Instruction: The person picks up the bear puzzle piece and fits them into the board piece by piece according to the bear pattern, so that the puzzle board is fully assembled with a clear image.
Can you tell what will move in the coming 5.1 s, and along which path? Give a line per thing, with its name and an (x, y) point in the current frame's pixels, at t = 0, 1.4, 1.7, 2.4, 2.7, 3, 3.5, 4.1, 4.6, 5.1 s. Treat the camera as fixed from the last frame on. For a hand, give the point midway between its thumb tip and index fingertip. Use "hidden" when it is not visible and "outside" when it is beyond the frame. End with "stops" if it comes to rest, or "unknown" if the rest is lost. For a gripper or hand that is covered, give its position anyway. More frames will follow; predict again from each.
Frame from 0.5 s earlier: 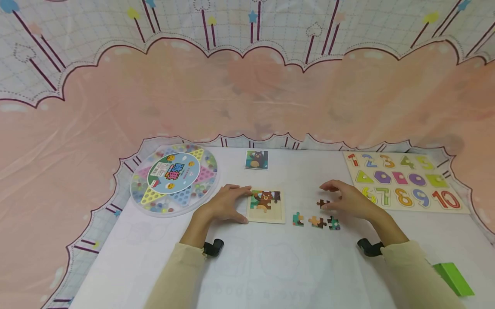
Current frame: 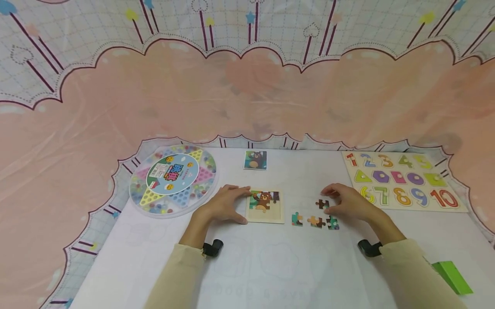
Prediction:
brown jigsaw piece: (323, 204) (306, 198) (292, 200) (272, 201) stops
right hand: (317, 202) (304, 199) (291, 200) (269, 205) (269, 207) (269, 207) (270, 207) (273, 206) (288, 208) (294, 213)

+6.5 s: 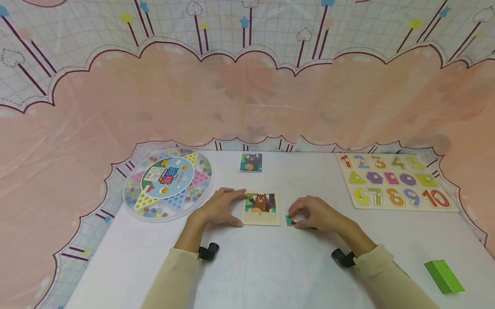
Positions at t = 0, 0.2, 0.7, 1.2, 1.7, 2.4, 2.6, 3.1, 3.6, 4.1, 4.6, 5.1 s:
teal and orange jigsaw piece: (292, 220) (292, 220) (291, 211) (281, 205) (261, 210) (250, 213) stops
right hand: (286, 223) (286, 222) (287, 212) (277, 206) (255, 212) (245, 217) (244, 217) (244, 218) (244, 217) (249, 214) (282, 198) (308, 215)

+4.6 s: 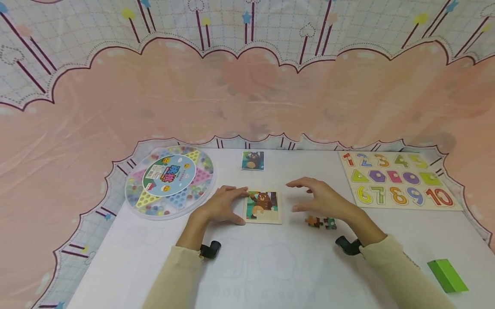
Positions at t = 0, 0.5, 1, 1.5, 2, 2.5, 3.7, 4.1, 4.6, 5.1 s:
orange and brown jigsaw piece: (314, 221) (314, 221) (314, 221) (313, 220) (312, 219) (311, 207) (263, 212) stops
right hand: (284, 197) (310, 214) (309, 223) (309, 222) (310, 221) (307, 208) (259, 214) stops

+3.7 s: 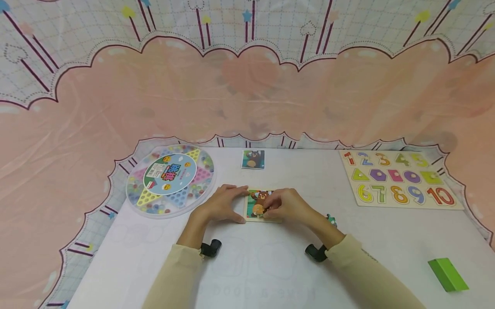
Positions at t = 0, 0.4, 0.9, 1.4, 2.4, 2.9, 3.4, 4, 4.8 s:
right hand: (259, 213) (258, 214) (258, 216) (258, 216) (283, 209) (316, 213) (322, 219) (321, 222) (317, 214)

